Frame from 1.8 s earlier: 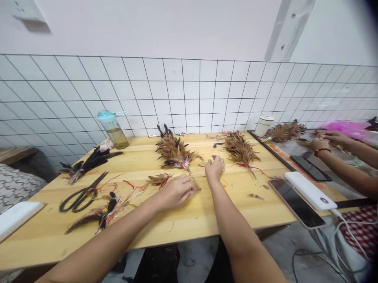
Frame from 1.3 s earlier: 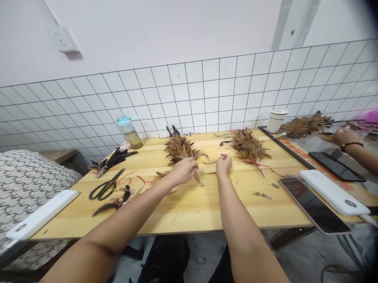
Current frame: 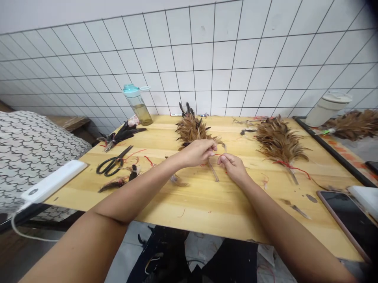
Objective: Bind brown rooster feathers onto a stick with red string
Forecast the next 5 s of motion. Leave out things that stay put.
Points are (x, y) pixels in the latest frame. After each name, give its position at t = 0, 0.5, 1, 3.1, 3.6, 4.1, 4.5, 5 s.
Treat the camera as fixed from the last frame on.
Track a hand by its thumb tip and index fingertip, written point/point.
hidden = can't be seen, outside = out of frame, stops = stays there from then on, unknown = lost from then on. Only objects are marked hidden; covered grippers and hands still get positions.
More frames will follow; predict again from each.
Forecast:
short red string: (218, 155) (225, 150) (222, 153) (227, 147) (231, 143) (225, 145) (220, 149) (220, 150)
left hand: (212, 152)/(216, 151) (211, 154)/(211, 154) (203, 165)/(201, 162) (216, 146)/(219, 144) (220, 145)/(219, 142) (225, 149)/(223, 147) stops
right hand: (220, 155)/(218, 164) (225, 152)/(222, 161) (223, 156)/(221, 164) (233, 146)/(227, 155) (230, 148)/(226, 153) (226, 150)/(222, 155) (221, 153)/(220, 156) (223, 152)/(221, 153)

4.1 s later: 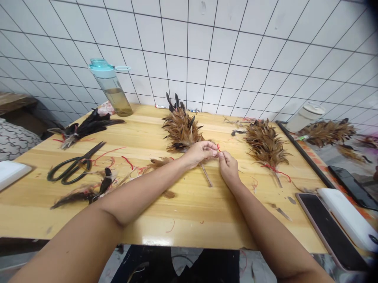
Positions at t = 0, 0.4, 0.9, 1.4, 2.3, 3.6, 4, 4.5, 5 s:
short red string: (219, 148) (213, 152) (213, 153) (213, 154) (211, 161) (214, 159) (217, 157) (215, 154) (213, 155)
left hand: (219, 153)/(216, 150) (217, 151)/(214, 151) (216, 152)/(214, 151) (215, 156)/(213, 155) (209, 154)/(215, 156) (213, 154)/(212, 149) (212, 148)/(211, 149) (213, 151)/(211, 149) (217, 153)/(216, 151)

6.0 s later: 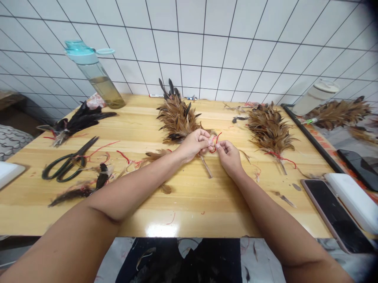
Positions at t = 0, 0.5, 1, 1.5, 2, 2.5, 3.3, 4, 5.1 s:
short red string: (216, 141) (215, 143) (217, 144) (216, 141) (214, 141) (213, 146) (216, 149) stops
left hand: (215, 142)/(210, 138) (218, 147)/(213, 146) (220, 142)/(215, 148) (215, 146)/(213, 143) (216, 144)/(214, 142) (215, 143)/(211, 140) (214, 147)/(213, 144) (214, 147)/(217, 149) (216, 145)/(212, 143)

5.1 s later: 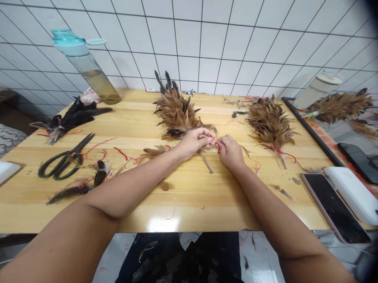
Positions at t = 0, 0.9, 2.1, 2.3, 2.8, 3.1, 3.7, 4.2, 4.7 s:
short red string: (217, 146) (213, 152) (212, 154) (213, 155) (213, 142) (212, 141) (216, 145) (214, 144) (213, 147)
left hand: (216, 140)/(212, 138) (211, 148)/(213, 147) (208, 154)/(210, 153) (206, 154)/(209, 154) (209, 143)/(212, 143) (210, 141)/(212, 142) (216, 147)/(215, 146) (210, 137)/(209, 137) (212, 141)/(211, 141)
right hand: (219, 143)/(216, 146) (215, 145)/(212, 145) (212, 148)/(214, 150) (212, 148)/(214, 150) (213, 145)/(214, 147) (212, 144)/(210, 150) (216, 146)/(214, 151) stops

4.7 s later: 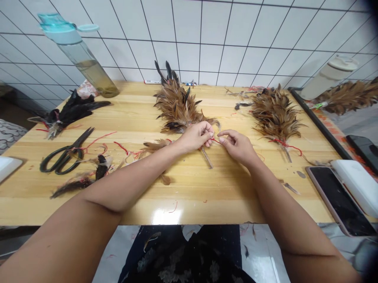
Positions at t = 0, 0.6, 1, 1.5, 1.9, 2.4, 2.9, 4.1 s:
short red string: (216, 141) (221, 148) (215, 146) (214, 141) stops
right hand: (220, 139)/(218, 137) (222, 137)/(219, 140) (222, 136)/(220, 138) (214, 139)/(216, 137) (217, 139)/(216, 140) (217, 139)/(217, 140) (218, 136)/(218, 135) (213, 141)/(214, 145)

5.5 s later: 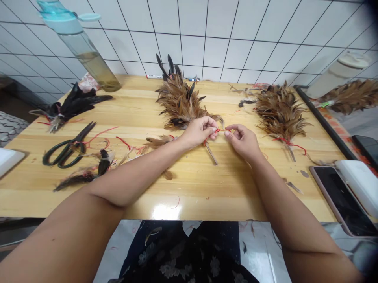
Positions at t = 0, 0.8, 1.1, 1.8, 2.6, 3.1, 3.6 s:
short red string: (221, 130) (222, 135) (223, 134) (222, 133) (226, 141) (223, 141) (223, 143)
left hand: (216, 130)/(217, 128) (216, 132)/(219, 132) (218, 133)/(219, 133) (215, 131)/(216, 133) (219, 135)/(218, 135) (218, 135)/(218, 135) (220, 136)/(218, 139)

